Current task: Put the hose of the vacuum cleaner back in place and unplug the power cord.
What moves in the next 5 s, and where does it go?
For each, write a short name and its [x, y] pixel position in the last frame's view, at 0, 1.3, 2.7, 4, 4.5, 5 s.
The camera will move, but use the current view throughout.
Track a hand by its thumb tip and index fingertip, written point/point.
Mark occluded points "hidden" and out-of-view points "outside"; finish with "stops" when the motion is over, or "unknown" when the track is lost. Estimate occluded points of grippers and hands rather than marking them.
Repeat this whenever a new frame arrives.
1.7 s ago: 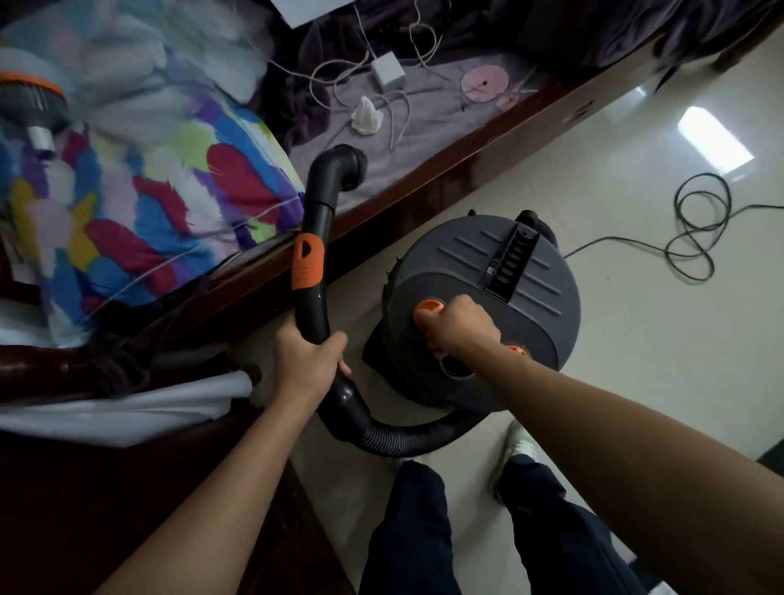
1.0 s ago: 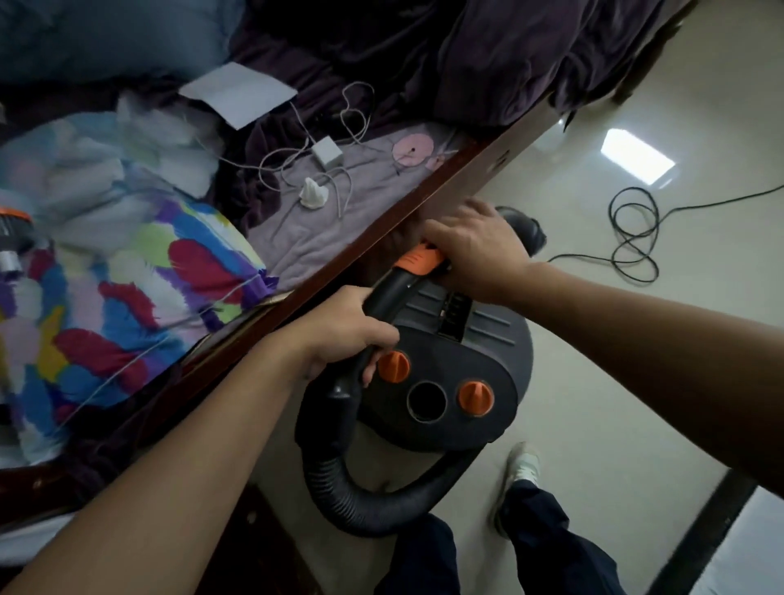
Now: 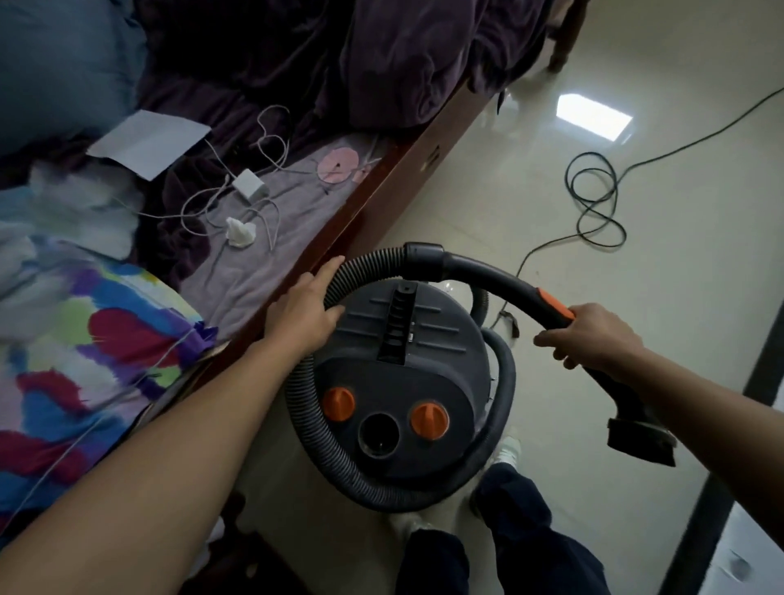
black ribbed vacuum hose with handle: [301, 368] [349, 330] [232, 467] [389, 275] [403, 282] [380, 271]
left hand: [342, 304]/[338, 251] [396, 266]/[383, 259] [268, 379]/[257, 338] [388, 283]/[382, 282] [390, 285]/[380, 277] [431, 301]/[422, 303]
right hand: [536, 339]/[552, 341] [457, 254]/[464, 272] [453, 486]/[462, 489] [415, 287]/[436, 288] [422, 292]/[439, 276] [568, 349]/[579, 349]

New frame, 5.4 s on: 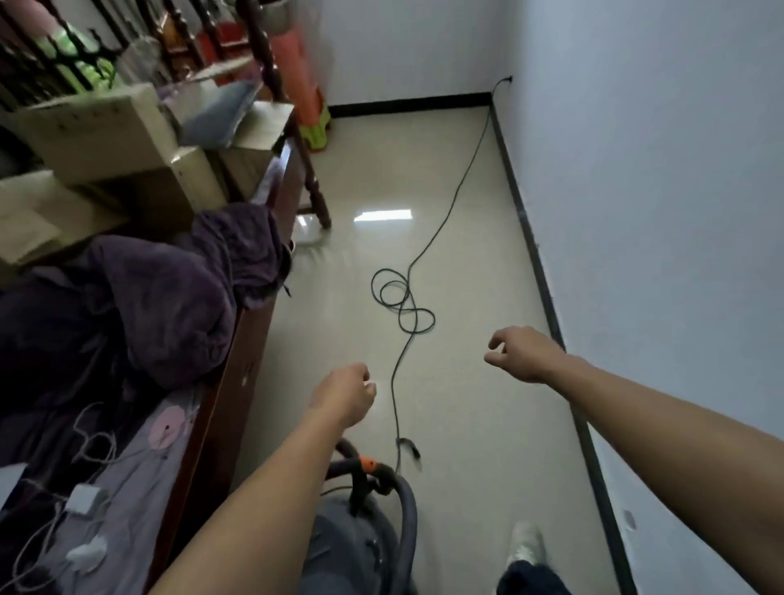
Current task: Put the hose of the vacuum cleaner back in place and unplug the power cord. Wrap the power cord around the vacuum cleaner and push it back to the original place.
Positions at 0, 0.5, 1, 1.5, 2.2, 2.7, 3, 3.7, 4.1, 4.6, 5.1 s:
black power cord: [404, 301] [404, 301] [404, 301] [404, 301] [404, 301] [404, 301] [404, 301] [471, 95] [479, 86] [484, 34] [476, 11]
left hand: [373, 379]/[367, 376] [476, 169]/[465, 170] [448, 63]/[442, 69] [438, 17]/[434, 24] outside outside [455, 2]/[455, 8] [465, 63]/[464, 67] [472, 59]/[471, 63] [483, 30]/[487, 34] outside
right hand: [487, 354]/[491, 347] [563, 149]/[563, 148] [529, 39]/[532, 44] [491, 14]/[496, 19] outside/[459, 1] [478, 11]/[483, 19] [485, 29]/[485, 36] [501, 86]/[499, 90] [492, 81]/[488, 84] [482, 35]/[479, 38] [469, 29]/[461, 35]

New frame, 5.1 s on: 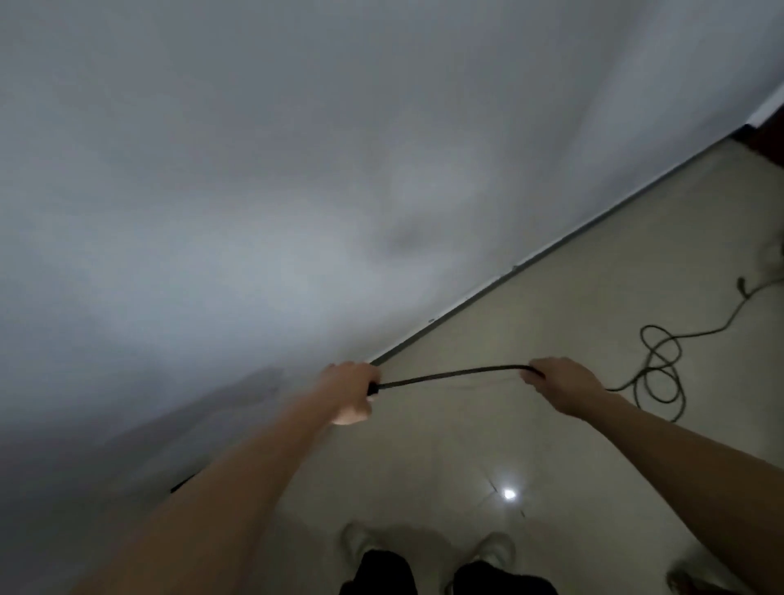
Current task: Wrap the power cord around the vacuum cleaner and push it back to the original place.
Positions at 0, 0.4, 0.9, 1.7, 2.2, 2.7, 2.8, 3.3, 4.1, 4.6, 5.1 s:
black power cord: [490, 368] [735, 324] outside outside outside outside outside outside outside outside outside
left hand: [363, 399]/[372, 394] [645, 244]/[613, 262] [729, 109]/[717, 138] outside outside outside outside outside outside outside outside
right hand: [522, 371]/[533, 386] [716, 351]/[734, 370] outside outside outside outside outside outside outside outside outside

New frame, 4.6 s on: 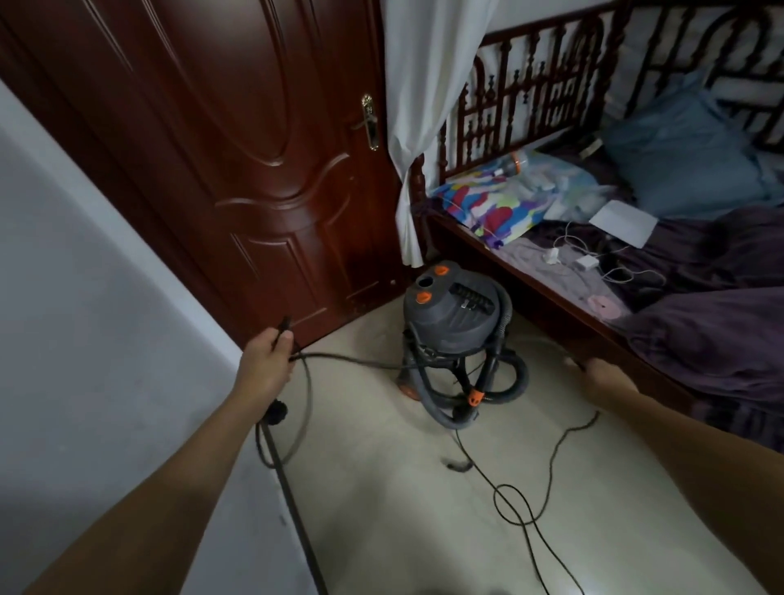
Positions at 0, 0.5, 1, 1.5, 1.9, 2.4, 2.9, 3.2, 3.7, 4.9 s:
black power cord: [337, 358] [360, 316] [362, 274] [320, 253] [332, 234] [387, 226] [386, 204] [386, 192] [404, 190] [465, 292]
left hand: [285, 330]/[289, 352] [348, 298]/[357, 306] [365, 251]/[367, 258] [294, 193]/[291, 200] [358, 207]/[355, 210] [390, 188]/[387, 189] [391, 193]/[387, 199] [394, 186]/[392, 193] [408, 162]/[388, 169] [464, 268]/[465, 270]
right hand: [564, 361]/[581, 378] [393, 278]/[402, 290] [388, 257]/[397, 265] [484, 283]/[493, 289] [407, 262]/[413, 264] [468, 266]/[472, 273] [426, 239]/[428, 245] [390, 200]/[394, 204] [404, 210]/[411, 217] [447, 310]/[446, 315]

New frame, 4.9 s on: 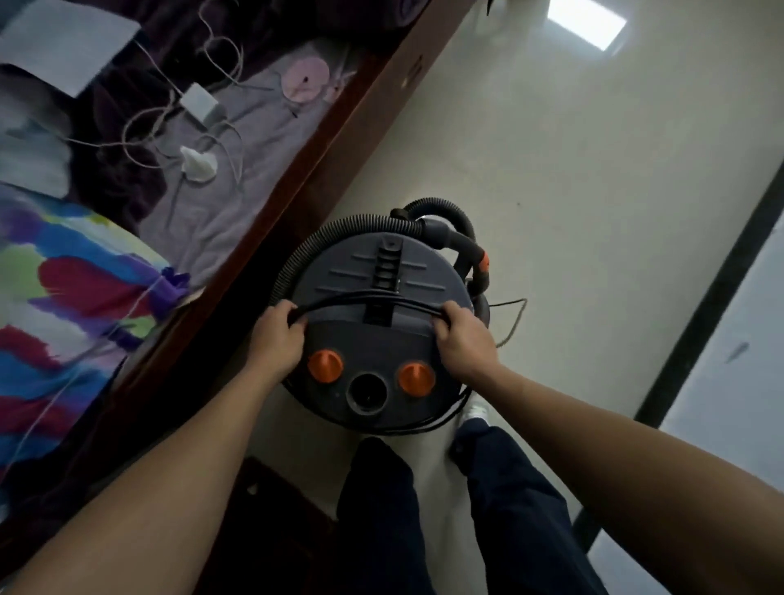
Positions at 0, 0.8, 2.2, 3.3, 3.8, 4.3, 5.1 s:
grey canister vacuum cleaner: [377, 334] [398, 281] [655, 138] outside outside outside outside
black power cord: [371, 298] [417, 236] [766, 33] outside outside outside outside
left hand: [300, 318]/[298, 319] [374, 233]/[355, 253] [730, 16]/[686, 38] outside outside outside outside
right hand: [435, 318]/[436, 320] [446, 244]/[462, 259] outside outside outside outside outside

